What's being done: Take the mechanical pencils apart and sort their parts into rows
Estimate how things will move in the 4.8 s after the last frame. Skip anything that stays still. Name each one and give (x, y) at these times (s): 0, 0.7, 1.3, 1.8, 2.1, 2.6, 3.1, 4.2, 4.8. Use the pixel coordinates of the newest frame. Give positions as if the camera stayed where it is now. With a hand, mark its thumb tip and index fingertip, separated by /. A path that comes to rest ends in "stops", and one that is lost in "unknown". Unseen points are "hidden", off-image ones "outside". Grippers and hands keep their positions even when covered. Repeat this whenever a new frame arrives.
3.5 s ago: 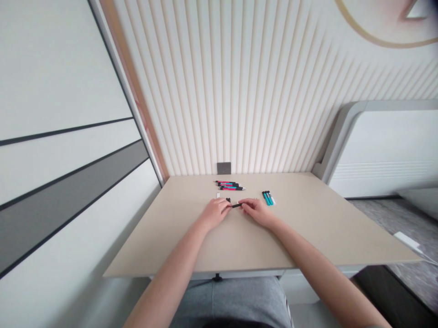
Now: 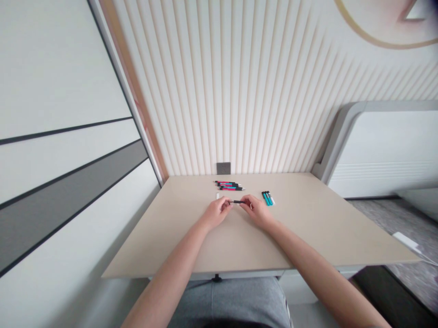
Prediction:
left hand: (232, 206)/(233, 204) (232, 206)/(227, 217) (220, 196)/(219, 204) (226, 200)/(226, 206) (225, 199)/(225, 206) (225, 200)/(225, 207) (227, 203)/(226, 210) (229, 204)/(231, 208) (231, 206)/(234, 208)
right hand: (242, 205)/(241, 204) (241, 208)/(237, 207) (241, 208)/(238, 205) (237, 207)/(235, 204) (239, 205)/(237, 203) (235, 210)/(234, 208) (232, 207)/(230, 207) (232, 205)/(228, 200) (231, 208)/(229, 206)

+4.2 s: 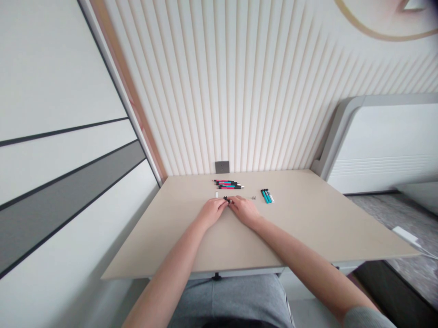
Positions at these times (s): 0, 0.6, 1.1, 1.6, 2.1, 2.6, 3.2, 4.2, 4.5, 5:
pink mechanical pencil: (229, 187) (229, 187) (229, 187) (229, 187) (229, 187) (229, 187) (229, 187) (228, 187) (231, 197) (234, 196)
left hand: (228, 203)/(230, 207) (230, 205)/(233, 207) (229, 205)/(231, 204) (225, 206)/(232, 204) (225, 205)/(231, 205) (225, 206)/(231, 205) (213, 197)/(217, 197) (210, 198)/(213, 195) (219, 198)/(221, 193) (223, 200)/(224, 198)
right hand: (230, 204)/(227, 199) (230, 207)/(228, 205) (247, 194)/(243, 193) (260, 192)/(259, 192) (260, 198)/(257, 197) (260, 198)/(256, 193) (258, 190)/(254, 188) (241, 185)/(240, 186) (246, 196)/(245, 197) (250, 197)/(247, 199)

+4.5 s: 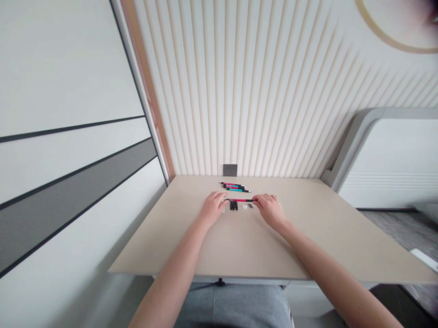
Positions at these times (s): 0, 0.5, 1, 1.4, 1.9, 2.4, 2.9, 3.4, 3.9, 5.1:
left hand: (227, 201)/(229, 196) (231, 203)/(232, 201) (232, 206)/(234, 203) (232, 204)/(233, 203) (231, 204)/(234, 201) (230, 203)/(233, 201) (229, 202)/(232, 200) (229, 201)/(231, 199) (229, 201)/(231, 199) (232, 205)/(235, 203)
right hand: (255, 200)/(253, 202) (259, 203)/(255, 203) (262, 200)/(261, 208) (260, 203)/(258, 204) (260, 202)/(259, 206) (259, 204)/(257, 203) (267, 198)/(262, 195) (271, 204)/(268, 204) (269, 204)/(264, 198) (255, 207)/(253, 211)

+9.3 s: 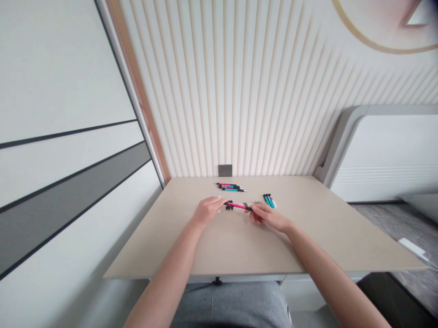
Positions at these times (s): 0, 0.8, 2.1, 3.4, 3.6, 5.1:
black pencil grip with white inner tube: hidden hidden hidden hidden (255, 208) (245, 218)
left hand: (225, 206)/(230, 201) (226, 205)/(228, 205) (228, 207)/(231, 207) (227, 205)/(230, 204) (223, 201)/(226, 200) (228, 206)/(227, 211)
right hand: (253, 207)/(248, 217) (251, 205)/(247, 209) (249, 208)/(245, 209) (249, 208)/(246, 211) (251, 208)/(250, 212) (245, 216)/(243, 218)

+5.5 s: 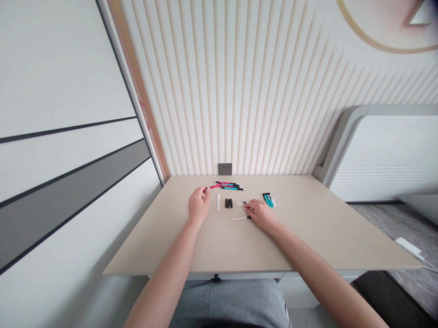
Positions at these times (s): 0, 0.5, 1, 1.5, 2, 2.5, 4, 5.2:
pink mechanical pencil: (213, 187) (213, 186) (215, 188) (237, 203) (236, 211) (239, 205) (276, 199) (274, 199)
left hand: (209, 190)/(210, 191) (208, 191)/(209, 189) (210, 192)/(212, 190) (228, 205)/(230, 203) (230, 207)/(231, 205) (229, 204)/(231, 202) (235, 220)/(235, 221) (232, 217)/(232, 219)
right hand: (248, 209)/(244, 209) (246, 207)/(242, 209) (244, 205)/(240, 204) (241, 208)/(238, 200) (237, 217)/(239, 217) (242, 209)/(238, 206) (278, 199)/(278, 204) (247, 213)/(245, 213)

